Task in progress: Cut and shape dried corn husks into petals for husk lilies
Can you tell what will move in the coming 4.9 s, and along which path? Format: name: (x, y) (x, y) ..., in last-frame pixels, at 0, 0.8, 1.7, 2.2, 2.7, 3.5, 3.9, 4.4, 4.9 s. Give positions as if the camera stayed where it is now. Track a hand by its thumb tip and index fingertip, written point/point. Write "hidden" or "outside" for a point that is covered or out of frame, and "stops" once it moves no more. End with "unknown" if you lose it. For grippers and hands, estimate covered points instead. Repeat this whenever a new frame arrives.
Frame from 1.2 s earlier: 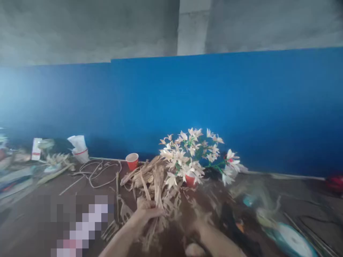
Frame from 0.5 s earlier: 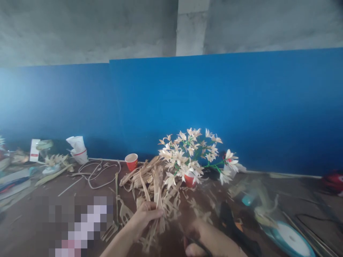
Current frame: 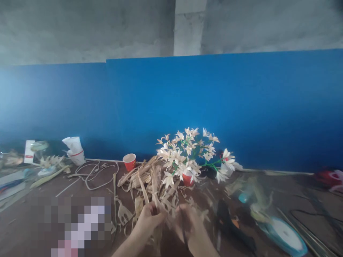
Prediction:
pale dried corn husk piece: (163, 211) (158, 203) (145, 196) (138, 201) (148, 205) (163, 212) (168, 207) (154, 197) (155, 197)
black-handled scissors: (183, 227) (187, 215) (186, 226) (176, 229) (178, 234) (182, 213) (182, 210) (175, 234) (177, 234)
left hand: (171, 213)/(166, 215) (164, 202)/(162, 208) (158, 197)/(158, 198) (152, 197)/(152, 196) (160, 202)/(160, 199) (176, 223)/(173, 222) (172, 209)/(170, 214) (154, 193)/(151, 200) (157, 195)/(154, 203)
right hand: (175, 227)/(176, 216) (180, 215)/(180, 207) (176, 218)/(176, 214) (165, 235)/(166, 232) (168, 233)/(168, 235) (174, 215)/(170, 217) (173, 218)/(172, 219) (164, 241)/(166, 243) (163, 239)/(166, 241)

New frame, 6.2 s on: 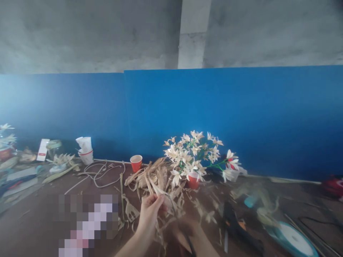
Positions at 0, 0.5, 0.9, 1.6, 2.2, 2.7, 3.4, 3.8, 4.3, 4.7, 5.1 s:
right hand: (171, 231)/(172, 236) (171, 230)/(171, 234) (170, 229)/(170, 234) (173, 235)/(174, 233) (179, 233)/(178, 233) (177, 234)/(177, 235) (178, 237)/(178, 235) (179, 241)/(181, 237) (179, 244)/(179, 240) (180, 247)/(179, 240) (178, 246)/(180, 243)

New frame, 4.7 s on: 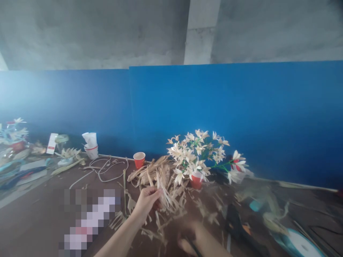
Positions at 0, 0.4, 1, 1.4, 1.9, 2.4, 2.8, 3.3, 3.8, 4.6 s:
pale dried corn husk piece: (165, 196) (165, 196) (165, 195) (165, 194) (164, 192) (163, 191) (163, 191) (164, 192) (162, 200) (166, 206)
black-handled scissors: (186, 233) (187, 234) (187, 232) (188, 230) (188, 230) (188, 229) (187, 228) (187, 229) (194, 223) (201, 221)
left hand: (164, 189)/(161, 198) (165, 189)/(161, 198) (165, 189)/(161, 197) (167, 193)/(164, 198) (167, 193)/(166, 196) (168, 193)/(168, 195) (168, 194)/(168, 197) (169, 194)/(169, 198) (166, 195)/(161, 203) (166, 207)/(168, 207)
right hand: (180, 245)/(179, 239) (179, 245)/(181, 242) (180, 241)/(180, 238) (178, 239)/(181, 239) (177, 235)/(180, 236) (176, 237)/(179, 238) (176, 236)/(179, 234) (178, 237)/(179, 229) (187, 217)/(185, 219) (195, 214)/(194, 213)

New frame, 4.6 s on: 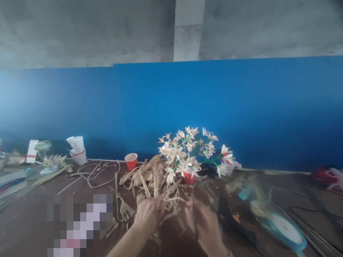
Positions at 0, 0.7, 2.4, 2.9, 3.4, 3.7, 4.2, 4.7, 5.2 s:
pale dried corn husk piece: (160, 205) (165, 207) (148, 188) (152, 189) (153, 188) (153, 188) (154, 189) stops
black-handled scissors: (194, 216) (191, 221) hidden hidden (181, 226) stops
left hand: (160, 206)/(162, 206) (166, 203)/(170, 207) (152, 187)/(149, 189) (155, 189)/(154, 190) (155, 189)/(154, 190) (155, 189)/(154, 190) (157, 190)/(155, 190) (158, 192)/(156, 191) (159, 192)/(157, 191)

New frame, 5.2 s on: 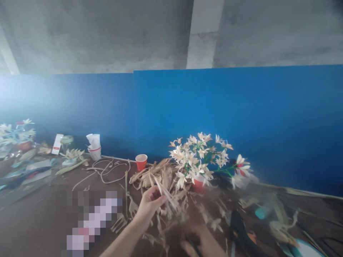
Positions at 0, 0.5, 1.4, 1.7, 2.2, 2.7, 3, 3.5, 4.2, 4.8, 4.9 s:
pale dried corn husk piece: (166, 193) (166, 195) (168, 198) (168, 200) (167, 195) (167, 196) (167, 197) (167, 197) (166, 195) stops
right hand: (179, 246)/(181, 248) (181, 246)/(183, 247) (182, 249)/(184, 249) (182, 250)/(184, 252) (181, 247)/(182, 247) (182, 251)/(181, 251) (182, 252)/(181, 249) (184, 251)/(183, 252) (181, 243)/(184, 251) stops

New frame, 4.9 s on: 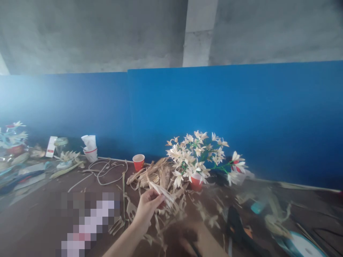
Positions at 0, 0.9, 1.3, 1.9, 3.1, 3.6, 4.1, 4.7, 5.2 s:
pale dried corn husk piece: (163, 193) (162, 194) (161, 194) (162, 194) (160, 195) (173, 205) (173, 205) (168, 201) (167, 200)
black-handled scissors: (187, 234) (188, 235) (187, 234) (187, 235) (187, 236) (194, 215) (194, 213) (195, 235) (197, 237)
left hand: (166, 195)/(163, 199) (166, 195)/(164, 200) (166, 196)/(163, 201) (167, 198)/(163, 201) (165, 197)/(161, 198) (178, 210)/(175, 212) (178, 209)/(176, 214) (169, 200)/(165, 205) (168, 200)/(164, 204)
right hand: (180, 240)/(181, 242) (179, 238)/(180, 245) (178, 236)/(179, 242) (179, 241)/(177, 238) (180, 249)/(180, 247) (181, 215)/(184, 215) (181, 212)/(187, 216) (186, 241)/(183, 234) (191, 250)/(186, 245)

